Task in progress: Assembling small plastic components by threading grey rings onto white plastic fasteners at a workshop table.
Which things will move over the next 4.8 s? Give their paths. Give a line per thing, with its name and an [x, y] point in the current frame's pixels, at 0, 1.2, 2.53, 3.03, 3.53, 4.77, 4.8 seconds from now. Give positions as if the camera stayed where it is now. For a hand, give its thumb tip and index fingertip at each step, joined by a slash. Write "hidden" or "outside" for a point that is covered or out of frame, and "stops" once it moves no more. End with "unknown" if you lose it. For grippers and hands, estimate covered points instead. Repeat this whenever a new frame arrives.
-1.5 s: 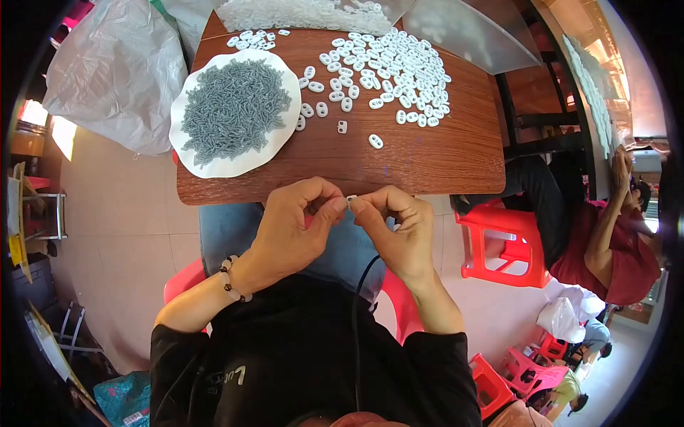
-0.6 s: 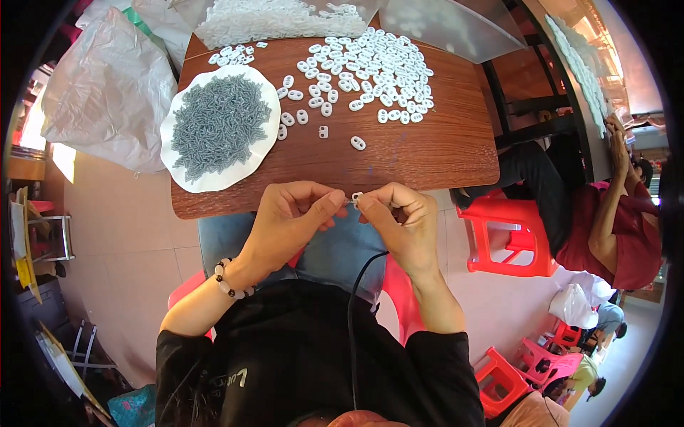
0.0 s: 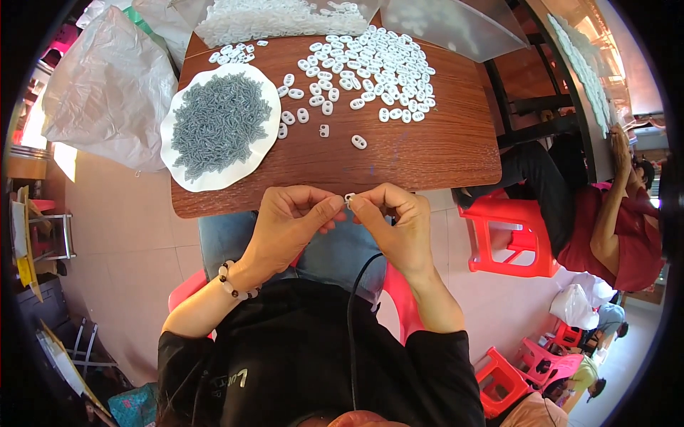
small white two-hole plastic insert: [349, 199] [407, 197] [367, 197] [365, 195] [361, 195] [361, 205] [360, 205]
white oval plastic fastener shell: [359, 141] hidden [345, 196] [344, 195] [343, 196] [344, 206] [343, 206]
small grey spring: hidden [397, 198] [357, 200] [355, 198] [353, 199] [353, 207] [352, 208]
left hand: [337, 203]/[343, 208] [369, 149]/[361, 141] [333, 193]/[348, 185] [333, 193]/[346, 185] [333, 195]/[345, 187] [340, 205]/[346, 199] [341, 205]/[346, 199]
right hand: [355, 201]/[355, 206] [411, 200]/[404, 202] [371, 201]/[371, 205] [369, 198]/[368, 201] [365, 199]/[364, 203] [363, 207]/[361, 210] [363, 207]/[361, 210]

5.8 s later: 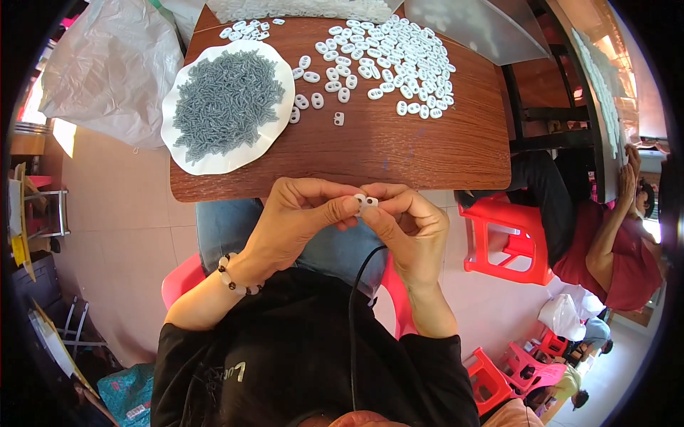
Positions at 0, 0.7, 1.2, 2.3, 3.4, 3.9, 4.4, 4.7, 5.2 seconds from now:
small white two-hole plastic insert: [371, 203] [368, 222] [368, 224] [403, 205] [398, 217] [396, 204] [393, 190] [391, 190] [399, 175]
white oval plastic fastener shell: [360, 204] [364, 230] [364, 233] [400, 211] [396, 219] [395, 205] [391, 194] [389, 193] [396, 177]
left hand: [350, 200]/[357, 194] [354, 214]/[361, 225] [358, 221]/[363, 238] [394, 204]/[386, 224] [387, 215]/[388, 232] [383, 200]/[387, 222] [378, 181]/[386, 206] [378, 177]/[379, 206] [389, 160]/[381, 191]
right hand: [370, 210]/[376, 211] [353, 254]/[353, 205] [348, 261]/[357, 209] [385, 230]/[387, 185] [379, 225]/[377, 196] [387, 213]/[380, 189] [406, 206]/[386, 164] [419, 195]/[387, 164] [445, 187]/[411, 165]

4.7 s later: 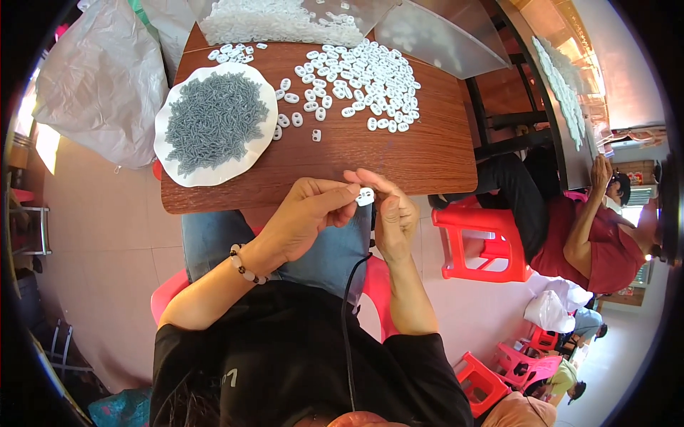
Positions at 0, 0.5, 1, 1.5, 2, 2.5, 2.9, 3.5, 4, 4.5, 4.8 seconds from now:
small white two-hole plastic insert: [366, 195] [372, 181] outside hidden hidden hidden hidden hidden hidden hidden hidden
white oval plastic fastener shell: [364, 197] [370, 183] outside hidden hidden hidden hidden hidden hidden hidden hidden
small white two-hole plastic insert: [316, 135] [316, 135] [316, 135] [316, 135] [316, 135] [316, 135] [316, 135] [323, 140] [303, 184] [280, 238] [275, 225]
left hand: [353, 184]/[356, 210] [363, 169]/[357, 197] outside [443, 20]/[440, 12] [304, 253]/[308, 255] [281, 228]/[290, 231] [276, 228]/[285, 231] [282, 230]/[290, 229] [283, 231]/[290, 228] [284, 237]/[288, 224] [277, 226]/[281, 215]
right hand: [391, 197]/[361, 173] [414, 190]/[382, 174] [405, 189]/[373, 183] [410, 180]/[381, 179] [366, 171]/[357, 173] [345, 125]/[337, 111] [330, 126]/[331, 113] [326, 143]/[331, 133] [295, 229]/[285, 214] [294, 227]/[293, 205] [287, 229]/[288, 223]

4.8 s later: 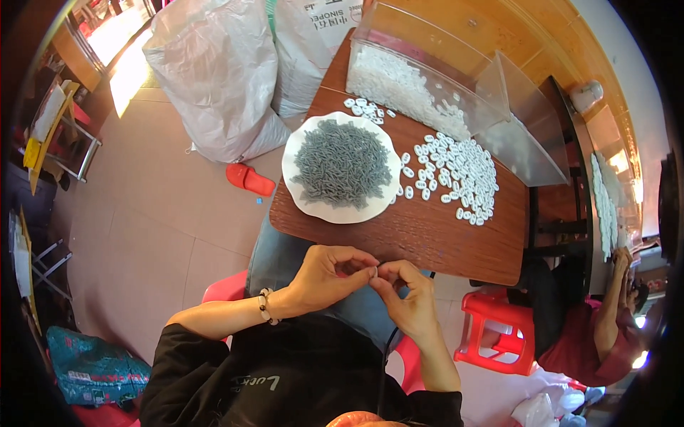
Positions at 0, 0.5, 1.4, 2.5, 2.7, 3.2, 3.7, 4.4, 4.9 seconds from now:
small white two-hole plastic insert: [375, 272] [379, 272] [394, 263] [402, 244] [392, 211] [374, 229] [380, 250] [386, 263] [394, 258]
left hand: [371, 273]/[375, 265] [375, 273]/[377, 264] [317, 179]/[310, 177] [345, 157]/[341, 156] [351, 160]/[348, 156] [369, 217]/[364, 219] [379, 239]/[374, 237] [386, 254]/[380, 258] [386, 255]/[384, 260]
right hand: [377, 278]/[379, 274] [381, 273]/[381, 275] [396, 266]/[394, 269] [403, 246]/[401, 249] [396, 213]/[396, 215] [382, 232]/[380, 220] [387, 251]/[384, 245] [392, 264]/[395, 259] [402, 260]/[403, 255]

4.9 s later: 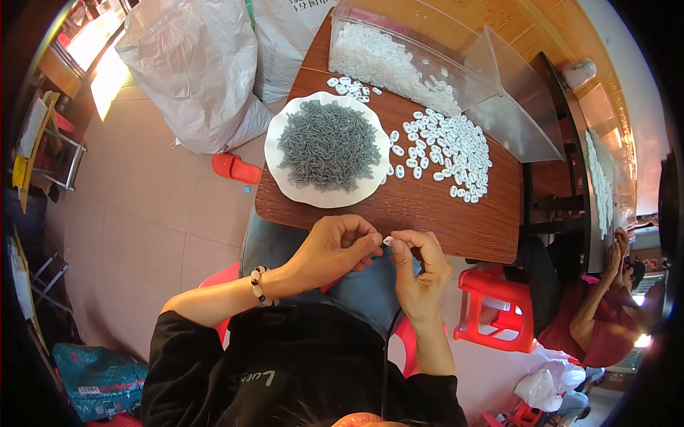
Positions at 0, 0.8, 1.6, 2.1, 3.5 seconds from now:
right hand: [396, 243]/[397, 237] [389, 257]/[393, 255] [397, 252]/[394, 257] unknown

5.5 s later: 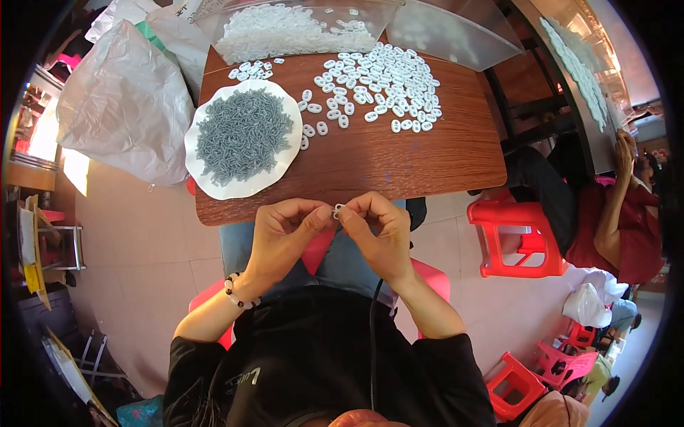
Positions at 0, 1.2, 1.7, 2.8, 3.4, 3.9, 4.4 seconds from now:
small white two-hole plastic insert: [339, 211] [371, 186] stops
left hand: [327, 211]/[333, 210] [292, 155]/[299, 155] [345, 95]/[339, 95] [358, 84]/[357, 84] [332, 69]/[335, 70] [250, 59]/[248, 59] [299, 79]/[296, 75]
right hand: [344, 211]/[345, 217] [374, 188]/[373, 193] stops

